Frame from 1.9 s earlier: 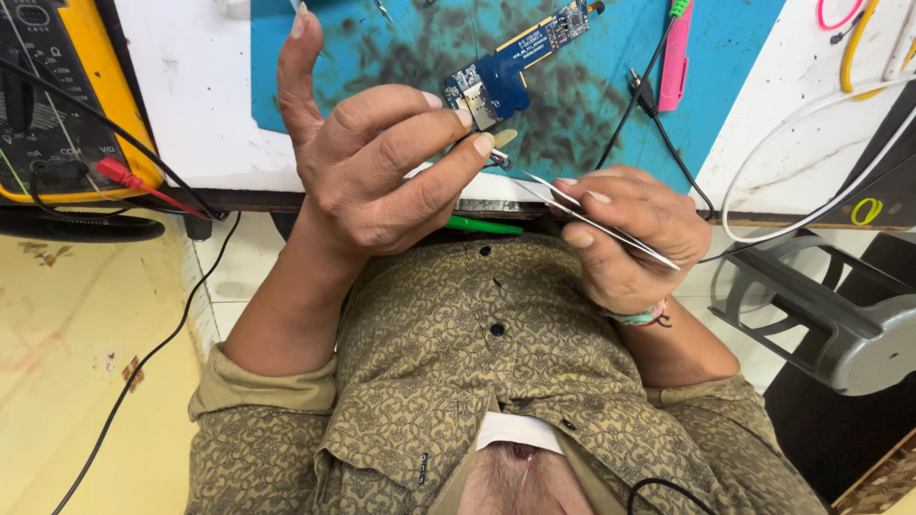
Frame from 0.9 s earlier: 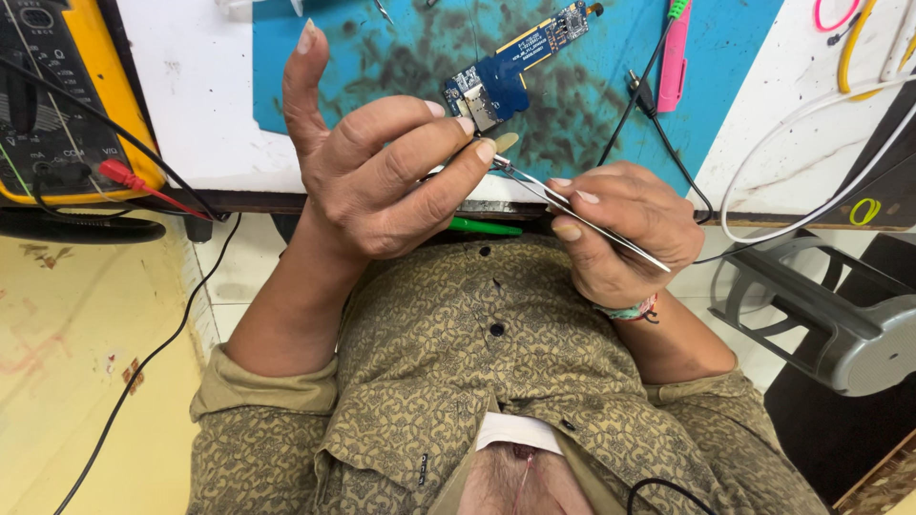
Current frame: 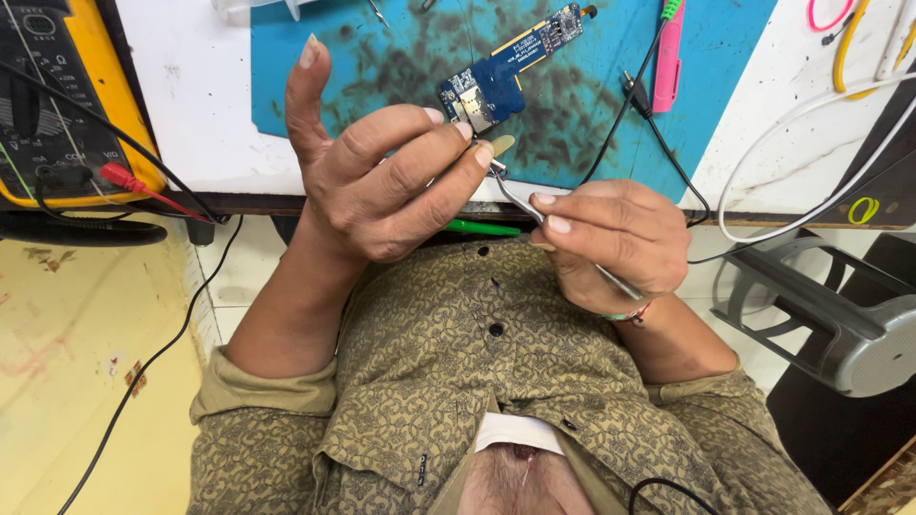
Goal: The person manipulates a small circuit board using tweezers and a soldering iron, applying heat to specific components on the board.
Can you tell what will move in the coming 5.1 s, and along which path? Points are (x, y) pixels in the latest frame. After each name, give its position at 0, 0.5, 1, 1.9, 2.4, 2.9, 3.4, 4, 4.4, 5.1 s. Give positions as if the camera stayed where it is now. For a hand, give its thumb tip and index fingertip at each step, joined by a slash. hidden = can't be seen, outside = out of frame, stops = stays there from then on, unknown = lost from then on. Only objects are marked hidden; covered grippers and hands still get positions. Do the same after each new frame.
metal tweezers: (567, 239) (565, 242) (636, 199) (643, 192) (561, 261) (350, 165) (456, 160) (380, 123) (381, 112) (412, 67)
blue circuit board: (501, 74) (501, 74) (501, 74) (501, 74) (501, 74) (501, 74) (498, 83) (545, 84) (512, 79) (536, 86)
black cable with long green sleeve: (479, 227) (479, 227) (497, 232) (492, 227) (483, 227) (473, 228) (473, 228) (451, 223) (454, 221) (465, 211)
left hand: (477, 157)/(492, 157) (487, 152)/(492, 156) (516, 128)/(530, 124) (472, 137)/(468, 104) (507, 236)/(537, 207) (389, 182)/(383, 175) (446, 151)/(433, 154) (368, 127)/(364, 125) (385, 113)/(375, 114) (425, 82)/(415, 88)
right hand: (528, 229)/(549, 222) (530, 223)/(545, 219) (604, 180)/(615, 167) (607, 170)/(632, 151) (530, 240)/(542, 225) (576, 126)/(572, 84) (587, 82)/(579, 50) (638, 105)/(628, 78) (532, 111)/(525, 81) (506, 93)/(499, 61)

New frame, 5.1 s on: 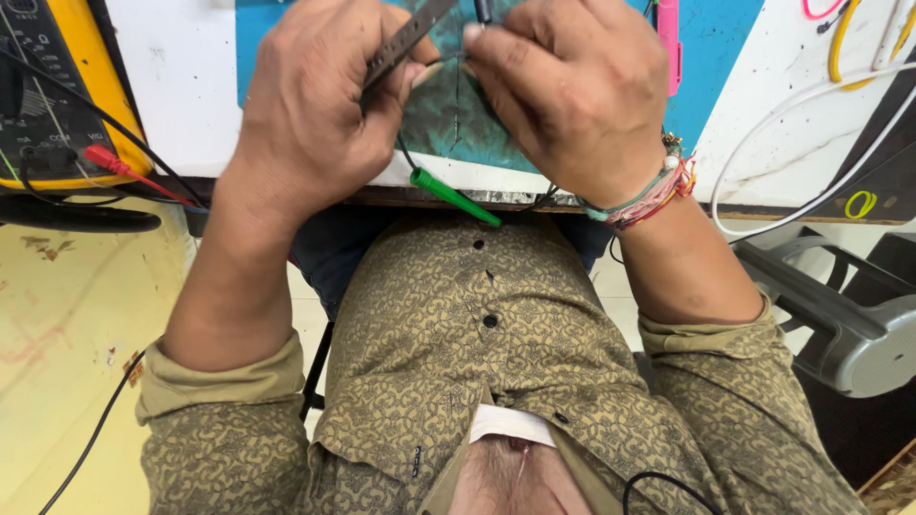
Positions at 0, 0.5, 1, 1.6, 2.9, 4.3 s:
metal tweezers: (396, 47) (350, 48) (315, 54) (308, 43) hidden (468, 190)
black cable with long green sleeve: (452, 196) (462, 193) (462, 200) (468, 189) hidden (387, 165)
thin black lead with green end: hidden (610, 99) (588, 107) (551, 101) (594, 78) (594, 78)
left hand: (410, 63)/(399, 69) (402, 55)/(370, 59) (428, 31)/(355, 49) (396, 51)/(344, 62) unknown
right hand: (493, 74)/(484, 40) (521, 250)/(531, 231) (500, 235)/(532, 227) (519, 224)/(533, 223) (419, 192)/(390, 153) (486, 186)/(474, 154)

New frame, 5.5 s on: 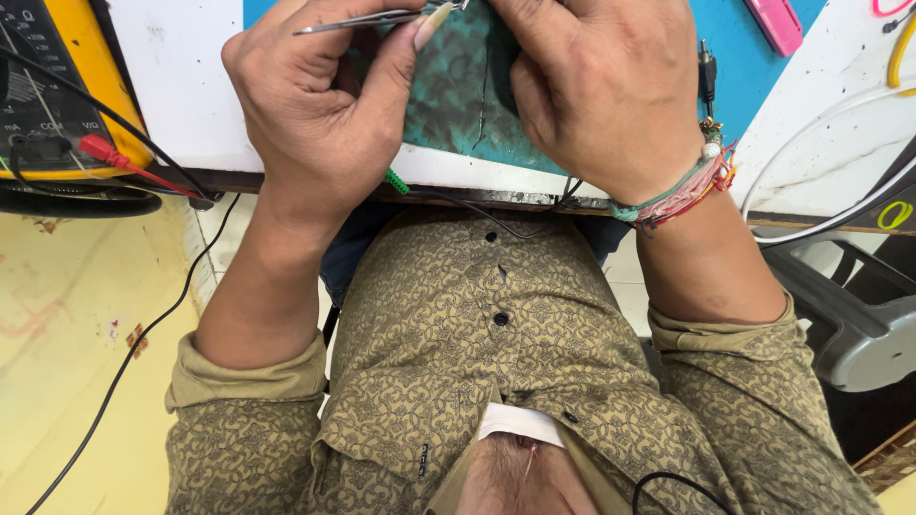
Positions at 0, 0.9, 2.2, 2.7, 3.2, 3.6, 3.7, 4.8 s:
left hand: (415, 15)/outside (425, 1)/(414, 1) (417, 1)/(401, 8) (422, 2)/(411, 2) (420, 11)/(408, 7) (405, 26)/(405, 0) (406, 23)/outside outside/(398, 18)
right hand: (557, 70)/outside (551, 66)/outside (549, 71)/outside (543, 71)/outside (545, 72)/outside (543, 70)/outside (541, 70)/outside (521, 55)/(495, 4)

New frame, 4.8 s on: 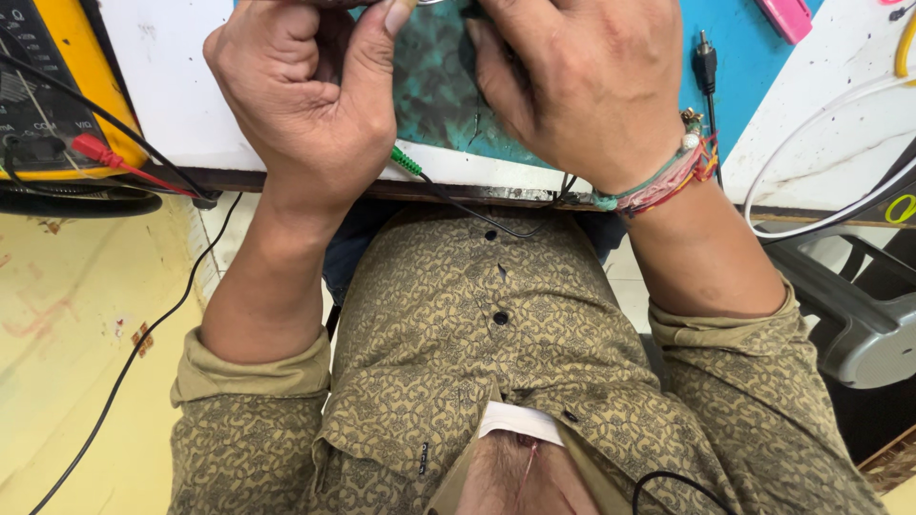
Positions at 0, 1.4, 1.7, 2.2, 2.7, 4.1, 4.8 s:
metal tweezers: (365, 1) (368, 9) (344, 13) (325, 26) (331, 60) (376, 53) (380, 44)
black cable with long green sleeve: (404, 160) (404, 160) (404, 160) (404, 160) (404, 160) (401, 184) (399, 185)
left hand: outside/(382, 10) outside/(394, 15) (415, 10)/(405, 12) (393, 25)/outside (405, 40)/(380, 10) (428, 39)/(417, 27) (422, 38)/(417, 33)
right hand: (512, 46)/outside (492, 24)/(496, 20) (475, 15)/(490, 19) outside/(499, 16) outside/(498, 20) unknown

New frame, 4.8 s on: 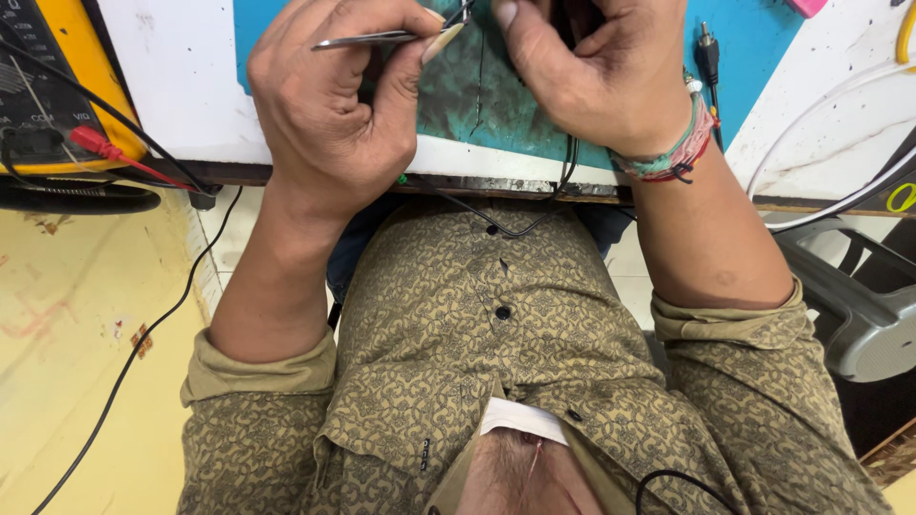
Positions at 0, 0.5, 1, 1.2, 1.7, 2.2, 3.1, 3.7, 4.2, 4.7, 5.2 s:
metal tweezers: (384, 37) (371, 35) (367, 40) (372, 43) (380, 43) (390, 36) (391, 36) (397, 44) (394, 47) (404, 46) (396, 28)
left hand: (426, 33)/(421, 27) (427, 27)/(421, 21) (416, 38)/(415, 23) (416, 37)/(417, 23) (426, 34)/(423, 22) (428, 31)/(431, 20) (429, 33)/(429, 26) (433, 37)/(436, 30) (430, 42)/(432, 34) (430, 47)/(433, 43) (420, 44)/(424, 39)
right hand: (510, 6)/(531, 30) (501, 33)/(488, 22) (490, 31)/(496, 14) (489, 29)/(496, 12) (490, 24)/(496, 16) (511, 9)/(525, 20) (505, 36)/(501, 24) (498, 28)/(503, 20) (502, 30)/(504, 23) (503, 4)/(520, 19) unknown

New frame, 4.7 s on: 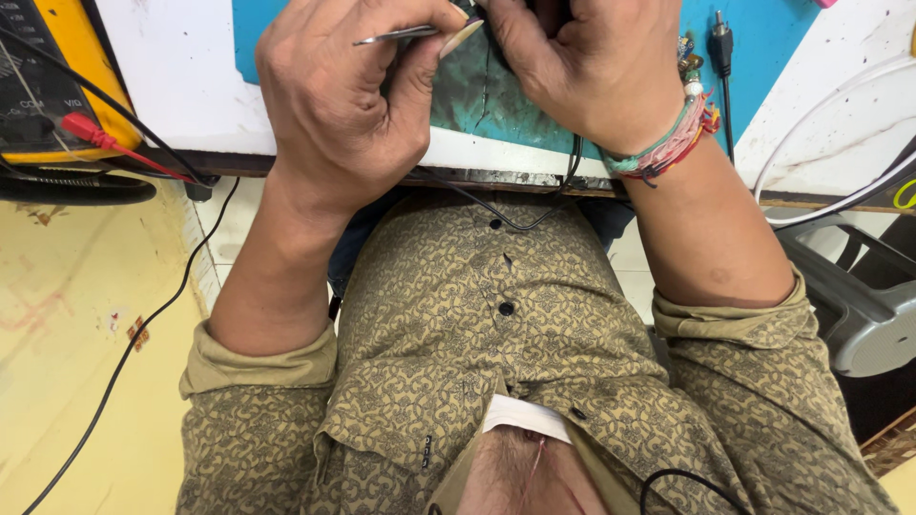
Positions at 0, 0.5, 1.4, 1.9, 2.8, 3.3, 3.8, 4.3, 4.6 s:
metal tweezers: (409, 33) (401, 14) (397, 43) (372, 19) (400, 3) (395, 2) outside outside outside
left hand: (436, 34)/(440, 30) (425, 31)/(430, 26) (407, 52)/(396, 46) (405, 24)/(397, 21) (442, 3)/outside (440, 1)/outside outside stops

